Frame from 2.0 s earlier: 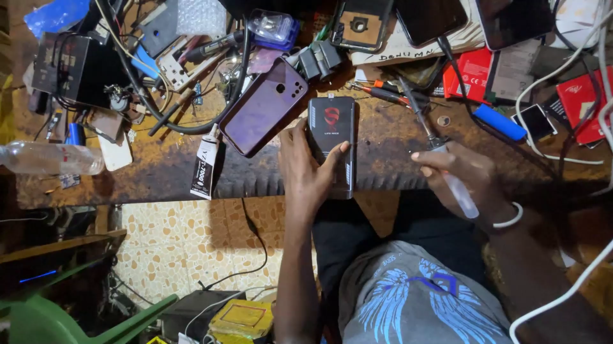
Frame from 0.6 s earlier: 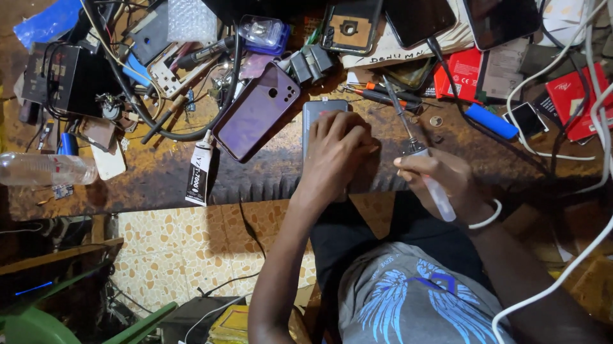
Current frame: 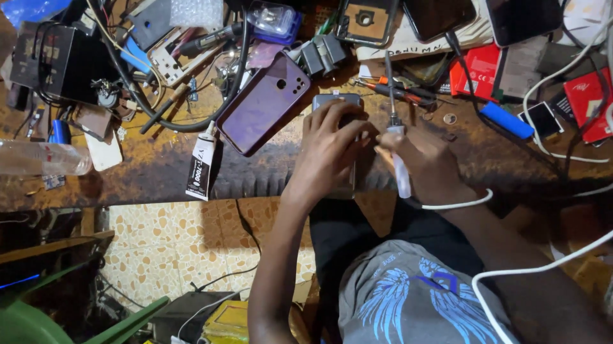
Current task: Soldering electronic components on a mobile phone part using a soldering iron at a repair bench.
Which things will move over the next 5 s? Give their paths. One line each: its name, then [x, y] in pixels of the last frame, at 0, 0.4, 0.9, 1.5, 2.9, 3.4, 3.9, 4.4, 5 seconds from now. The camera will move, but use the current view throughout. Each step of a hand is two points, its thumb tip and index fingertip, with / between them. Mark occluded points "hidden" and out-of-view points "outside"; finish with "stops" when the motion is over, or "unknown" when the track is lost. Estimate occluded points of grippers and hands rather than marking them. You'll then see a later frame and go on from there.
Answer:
soldering iron with translucent handle: [397, 134] [394, 131] [472, 178] [443, 186] [442, 182] [443, 183] [450, 181] [436, 206] [416, 237]
left hand: [367, 144]/[372, 131] [367, 148]/[365, 141] [367, 142]/[359, 137] [355, 150]/[360, 136] [361, 140]/[360, 136] [354, 147]/[357, 137] [360, 144]/[359, 138] [403, 200]/[395, 200] [410, 244]/[426, 241]
right hand: [388, 142]/[384, 142] [382, 147]/[375, 138] [462, 189]/[475, 166] [434, 196]/[448, 177] [438, 189]/[444, 180] [440, 191]/[447, 177] [445, 188]/[456, 172] [433, 222]/[445, 212] [434, 307]/[421, 278]

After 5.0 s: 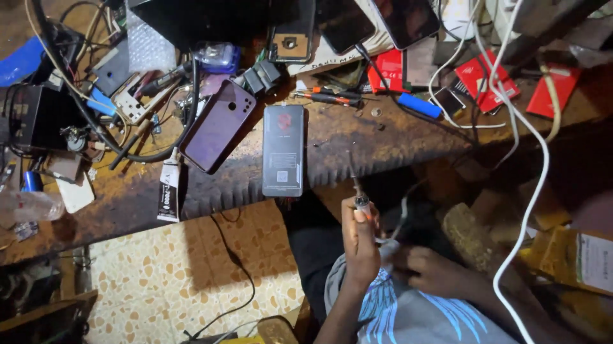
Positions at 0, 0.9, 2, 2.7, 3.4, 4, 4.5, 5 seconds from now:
soldering iron with translucent handle: [362, 205] [354, 214] [354, 216] [345, 216] [354, 219] stops
small dark lump of solder: [380, 126] hidden hidden [384, 119] [383, 121] [347, 166] [353, 162] [352, 155]
left hand: [356, 212]/[373, 209] [343, 217]/[368, 220] [345, 218]/[367, 220] [336, 219]/[358, 221] [345, 222]/[366, 223] [342, 227]/[362, 229] [344, 221]/[366, 230] [345, 222]/[363, 230]
right hand: [397, 272]/[381, 248] [380, 117]/[386, 111] [381, 117]/[387, 101] [385, 116]/[391, 109] [391, 127]/[399, 112] [345, 165]/[342, 160] [354, 157]/[353, 154] [354, 157]/[353, 154]

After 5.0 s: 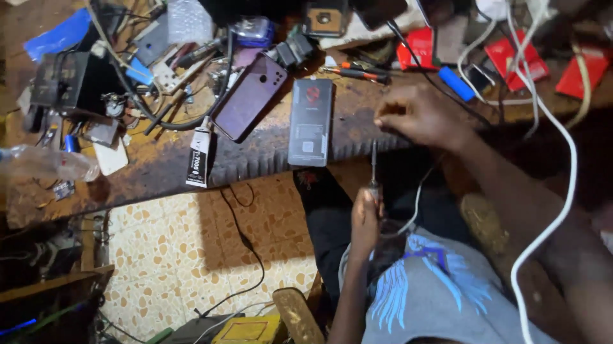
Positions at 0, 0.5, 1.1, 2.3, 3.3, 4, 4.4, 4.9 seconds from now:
soldering iron with translucent handle: [374, 192] [366, 193] [368, 196] [433, 135] [415, 134] stops
small dark lump of solder: [377, 125] [376, 132] [376, 134] [420, 91] stops
left hand: [365, 193]/[381, 202] [372, 191]/[365, 192] [376, 197]/[365, 195] [443, 134]/[437, 124] [337, 114]/[343, 103] [335, 117]/[343, 101] [336, 112]/[343, 103] [333, 117]/[343, 104]
right hand: [379, 126]/[379, 122] [376, 124]/[375, 120] [376, 129]/[376, 126] [463, 186]/[461, 148] [419, 137]/[419, 130] [416, 140]/[418, 132] stops

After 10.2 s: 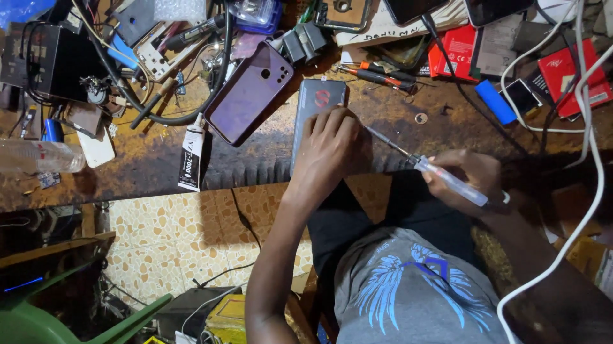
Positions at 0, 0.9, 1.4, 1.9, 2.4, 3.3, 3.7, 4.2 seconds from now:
soldering iron with translucent handle: [424, 164] [423, 167] [423, 166] [434, 163] [435, 154] [373, 115] [387, 118] [383, 178]
left hand: [350, 142]/[353, 132] [347, 138]/[353, 128] [344, 136]/[352, 129] [346, 139]/[351, 133] [346, 137]/[346, 139] [347, 135]/[345, 136] [346, 138]/[345, 137] [398, 206]/[401, 204]
right hand: [427, 175]/[434, 164] [426, 174]/[433, 165] [425, 175]/[432, 165] [443, 180]/[439, 159] [441, 182]/[431, 160] [363, 136]/[355, 133] [373, 141]/[368, 138] [387, 201]/[388, 172]

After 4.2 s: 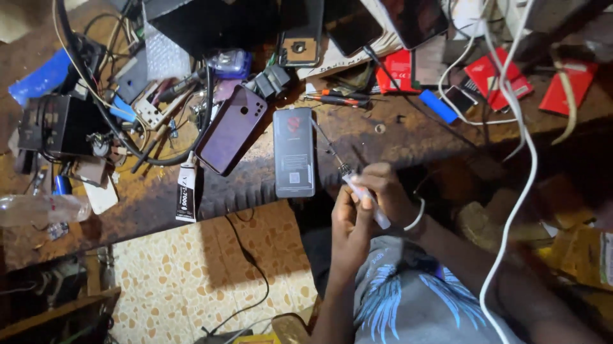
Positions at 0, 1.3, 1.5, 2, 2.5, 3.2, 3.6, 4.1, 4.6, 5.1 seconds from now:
soldering iron with translucent handle: [351, 179] [349, 181] [350, 182] [356, 179] [393, 174] [353, 120] [333, 118] [298, 112] [253, 112] [239, 109]
dark phone screen with red logo: [294, 152] [294, 152] [294, 152] [294, 152] [294, 152] [292, 156] [289, 157] [274, 155] [257, 165] [248, 164]
left hand: [363, 198]/[368, 198] [361, 193]/[360, 189] [361, 193]/[360, 189] [370, 191]/[368, 191] [412, 191]/[407, 185] [322, 186]/[276, 166] [304, 185]/[278, 170] [271, 189]/[262, 168] [237, 191]/[245, 168] [219, 184]/[228, 160]
right hand: [361, 200]/[358, 175] [391, 19]/outside [389, 17]/outside [416, 90]/[420, 89] [411, 216]/[412, 209] [353, 160]/[358, 153] [328, 156]/[332, 150] [295, 149]/[295, 149] [256, 150]/[256, 149] [246, 149]/[246, 148]

